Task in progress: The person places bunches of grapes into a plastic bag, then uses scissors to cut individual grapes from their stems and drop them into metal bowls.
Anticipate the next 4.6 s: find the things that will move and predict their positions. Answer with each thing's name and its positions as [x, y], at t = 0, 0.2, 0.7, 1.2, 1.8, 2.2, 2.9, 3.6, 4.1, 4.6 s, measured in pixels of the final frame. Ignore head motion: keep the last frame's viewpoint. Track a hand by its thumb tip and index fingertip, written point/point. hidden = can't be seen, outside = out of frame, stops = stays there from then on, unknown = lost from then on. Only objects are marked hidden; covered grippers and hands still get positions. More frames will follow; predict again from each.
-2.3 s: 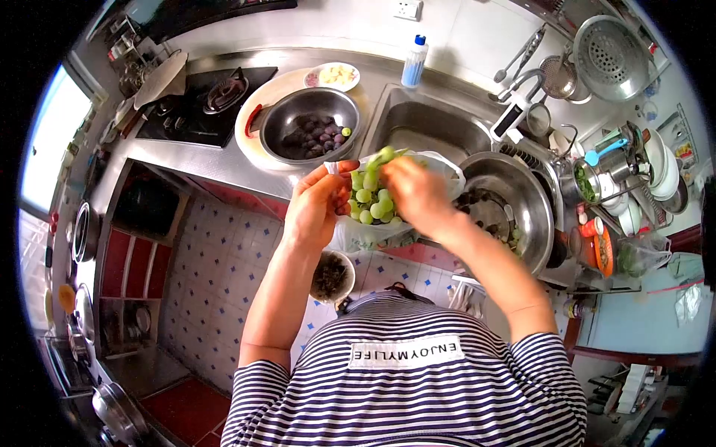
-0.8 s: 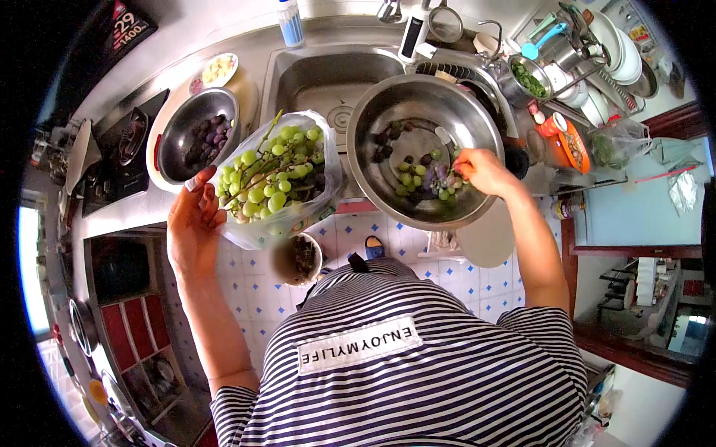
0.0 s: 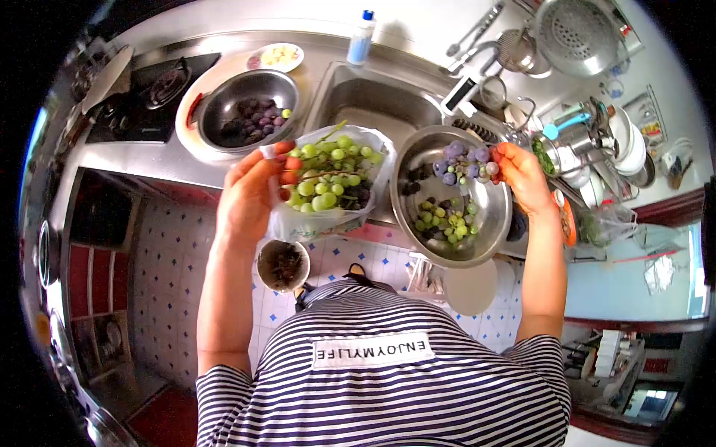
plastic bag of grapes: [329, 181] [313, 188] [287, 202] [263, 210] [269, 209] [271, 209] [270, 208] [280, 208] [290, 200] [295, 214]
purple grape bunch: [464, 163] [398, 132] [291, 134] [269, 132] [277, 139] [280, 145] [281, 148] [291, 149] [291, 153] [303, 163]
left hand: [273, 158]/[287, 146] [267, 145]/[291, 141] [253, 138]/[283, 131] [259, 138]/[276, 142] [282, 156]/[290, 136] [288, 159]/[291, 134] [281, 156]/[288, 143] [268, 154]/[277, 151] [267, 160]/[285, 147] [275, 169]/[289, 148]
right hand: [497, 157]/[489, 156] [437, 116]/[421, 120] [310, 103]/[310, 116] [279, 167]/[259, 156] [283, 136]/[284, 127] [289, 137]/[296, 131] [295, 134]/[294, 125] [312, 272]/[311, 273] [278, 267]/[273, 257] [340, 161]/[338, 158]

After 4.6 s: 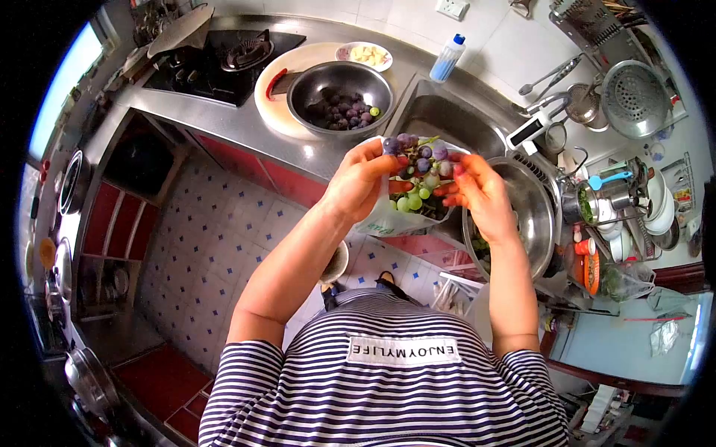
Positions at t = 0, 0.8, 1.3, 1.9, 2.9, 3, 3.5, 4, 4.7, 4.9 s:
plastic bag of grapes: [405, 203] [443, 190] [454, 187] [451, 186] [447, 184] [446, 183] [423, 182] [385, 245] [300, 412] [324, 440]
purple grape bunch: [421, 160] [526, 215] [521, 212] [521, 212] [521, 212] hidden hidden hidden hidden hidden
green grape bunch: hidden [496, 239] [494, 241] [504, 193] [504, 193] [504, 193] hidden hidden hidden hidden
small green grape sprig: hidden hidden hidden [506, 254] [501, 219] [499, 208] hidden hidden hidden hidden
left hand: [399, 157]/[412, 143] [400, 146]/[417, 149] [412, 147]/[427, 151] [403, 143]/[417, 147] [397, 147]/[414, 152] [395, 144]/[416, 152] [345, 138]/[367, 142] [287, 237]/[310, 226] [260, 439]/[269, 433] outside
right hand: [458, 168]/[452, 164] [545, 217]/[540, 216] [501, 230]/[504, 222] [511, 256]/[513, 248] [511, 216]/[509, 218] [511, 196]/[508, 200] [507, 145]/[497, 144] [507, 148]/[487, 138] [331, 328]/[326, 333] [321, 387]/[319, 384]

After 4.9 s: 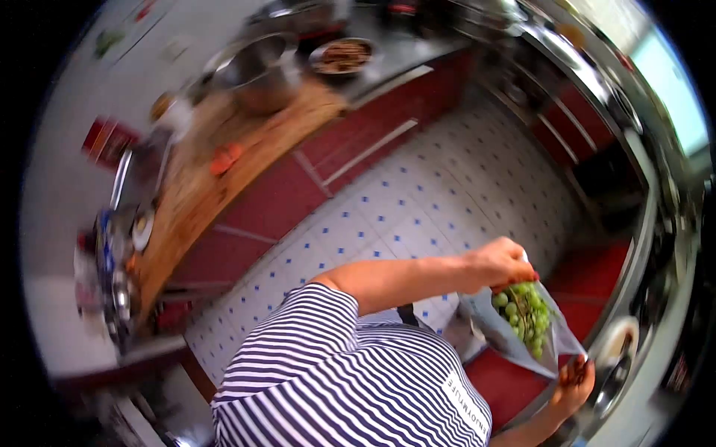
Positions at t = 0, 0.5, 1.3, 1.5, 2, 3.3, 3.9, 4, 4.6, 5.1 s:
plastic bag of grapes: [519, 324] [267, 323] [109, 214] [117, 213] [123, 203] [139, 207] [138, 213] [139, 207] [150, 206] [148, 208]
left hand: [536, 275]/[527, 279] [164, 232]/[178, 241] [85, 210]/[91, 208] [88, 204]/[93, 202] [96, 202]/[102, 201] [132, 174]/[134, 169] [136, 182]/[137, 174] [131, 188]/[130, 179] [132, 196]/[131, 194] [131, 191]/[130, 192]
right hand: [592, 363]/[586, 358] [465, 249]/[449, 253] [119, 156]/[125, 163] [127, 196]/[132, 188] [139, 144]/[142, 145] [135, 167]/[130, 163] [132, 183]/[129, 179] [135, 162]/[134, 160] [143, 163]/[145, 159] [145, 163]/[148, 162]

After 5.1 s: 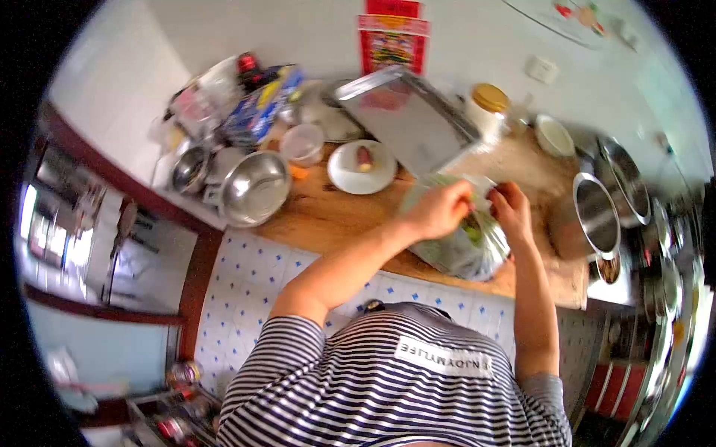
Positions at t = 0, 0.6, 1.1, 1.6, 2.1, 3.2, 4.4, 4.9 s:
left hand: [470, 205]/[466, 203] [454, 214]/[449, 207] [470, 196]/[479, 196] [475, 210]/[479, 205] [474, 208]/[469, 204] [443, 192]/[455, 184] [609, 403]/[610, 405] [584, 426]/[584, 426]
right hand: [494, 194]/[492, 193] [496, 204]/[503, 202] [487, 193]/[496, 181] [487, 201]/[495, 183] [487, 213]/[494, 201] [514, 229]/[524, 227] outside [538, 446]/[538, 446]

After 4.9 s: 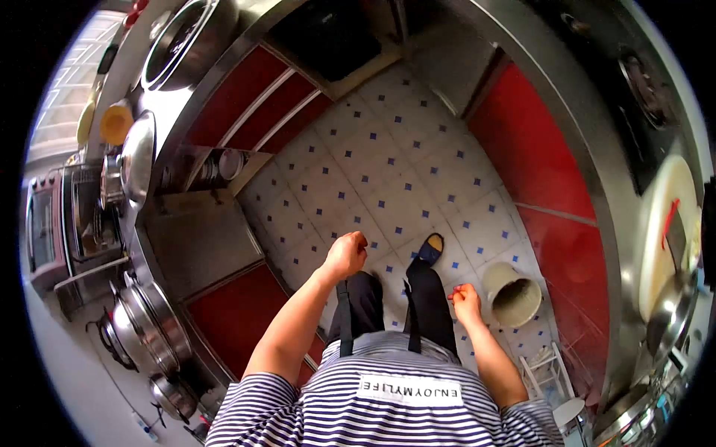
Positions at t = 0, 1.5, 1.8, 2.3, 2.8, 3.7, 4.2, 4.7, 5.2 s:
large steel basin: [626, 422] [626, 422] [626, 422] [626, 422] [626, 422] [624, 412] [627, 402] stops
left hand: [363, 251]/[363, 243] [382, 168]/[378, 171] [435, 234]/[437, 234] [623, 380]/[625, 381] [675, 348]/[682, 343] [608, 418]/[608, 411] [593, 427]/[587, 412] outside outside
right hand: [456, 293]/[456, 291] [392, 251]/[397, 249] [388, 277]/[394, 276] [483, 396]/[484, 395] outside [602, 433]/[602, 430] [604, 429]/[609, 414] [579, 424]/[586, 408] [558, 446]/[549, 443]

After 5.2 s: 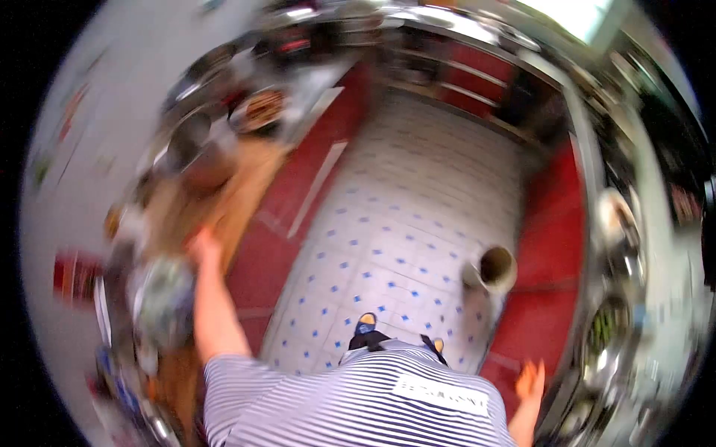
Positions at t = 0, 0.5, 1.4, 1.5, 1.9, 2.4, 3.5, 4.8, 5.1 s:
orange-handled scissors: [204, 237] [233, 209] [607, 365] [607, 363] [609, 362] [612, 355] [638, 256] stops
small green grape sprig: [611, 335] [611, 335] [611, 335] [614, 326] [595, 326] [613, 322] [640, 246] stops
left hand: [212, 236]/[209, 233] [242, 211]/[243, 204] [613, 341]/[616, 345] [614, 324]/[617, 326] [602, 320]/[602, 321] [617, 313]/[618, 314] [638, 240]/[642, 240] stops
right hand: [541, 363]/[527, 360] [520, 350]/[510, 348] [610, 367]/[606, 361] [608, 363]/[606, 357] [610, 361]/[608, 357] [614, 355]/[609, 351] [640, 258]/[634, 256] [641, 265]/[635, 259] [642, 258]/[634, 256]

